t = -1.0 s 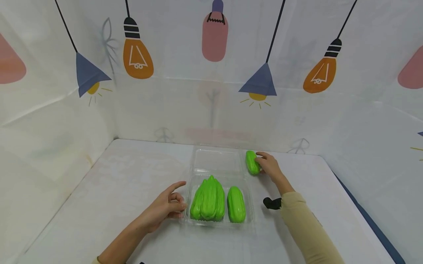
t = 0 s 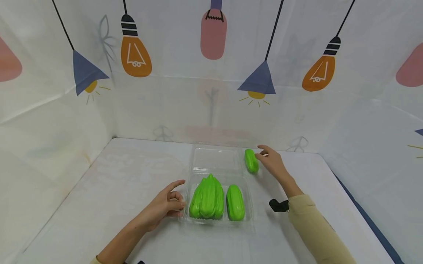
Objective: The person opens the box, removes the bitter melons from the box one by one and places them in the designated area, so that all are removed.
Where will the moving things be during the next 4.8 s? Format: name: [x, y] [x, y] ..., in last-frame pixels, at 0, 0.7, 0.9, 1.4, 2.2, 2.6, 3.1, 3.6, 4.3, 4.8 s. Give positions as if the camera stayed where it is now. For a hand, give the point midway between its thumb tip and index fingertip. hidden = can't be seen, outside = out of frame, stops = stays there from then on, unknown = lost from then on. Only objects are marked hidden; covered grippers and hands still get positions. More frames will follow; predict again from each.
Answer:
green bitter melon: [208, 197] [208, 197] [208, 197] [208, 197] [208, 197] [208, 198] [209, 197] [212, 196] [217, 186] [224, 181]
right hand: [259, 151] [240, 158] [233, 162] [221, 174] [206, 186] [204, 188] [206, 187] [209, 185] [216, 178] [223, 172]

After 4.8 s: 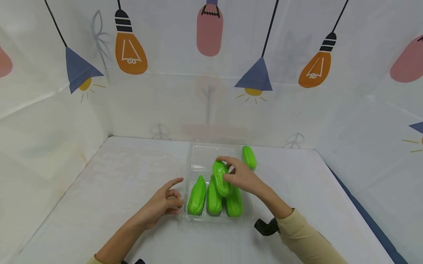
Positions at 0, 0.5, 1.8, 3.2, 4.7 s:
green bitter melon: [221, 178] [231, 172] [252, 157] [261, 155] [260, 156]
right hand: [221, 170] [231, 163] [255, 148] [267, 148] [267, 147]

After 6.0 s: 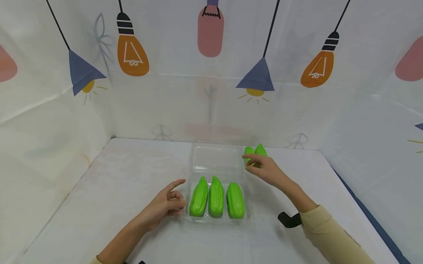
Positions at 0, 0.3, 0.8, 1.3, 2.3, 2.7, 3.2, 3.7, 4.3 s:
green bitter melon: [236, 200] [236, 200] [236, 200] [236, 200] [233, 202] [233, 201] [234, 197] [237, 190] [244, 181]
right hand: [246, 164] [239, 171] [234, 182] [232, 191] [227, 197] [228, 195] [231, 191] [234, 185] [242, 176]

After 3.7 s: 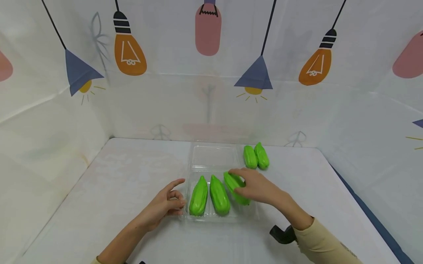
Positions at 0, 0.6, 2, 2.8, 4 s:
green bitter melon: [236, 188] [243, 180] [264, 160] [272, 153] [273, 155]
right hand: [233, 184] [241, 175] [265, 154] [277, 147] [279, 150]

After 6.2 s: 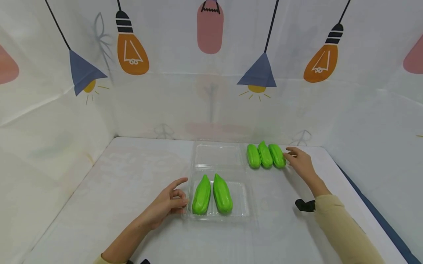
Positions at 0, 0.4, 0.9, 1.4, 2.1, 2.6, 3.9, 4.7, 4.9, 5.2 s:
green bitter melon: [222, 194] [222, 194] [222, 194] [222, 194] [222, 194] [222, 194] [221, 197] [222, 192] [223, 191] [228, 184]
right hand: [288, 151] [285, 151] [273, 152] [255, 161] [235, 177] [225, 186] [216, 194] [218, 189] [219, 187] [225, 181]

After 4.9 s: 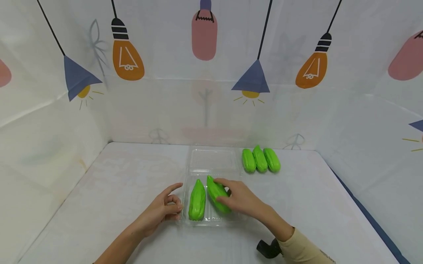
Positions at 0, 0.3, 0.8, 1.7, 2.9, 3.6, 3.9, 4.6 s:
green bitter melon: [218, 195] [223, 188] [232, 180] [246, 168] [264, 159] [274, 156] [280, 156] [285, 156]
right hand: [214, 191] [220, 185] [230, 177] [245, 164] [266, 155] [278, 151] [284, 151] [291, 152]

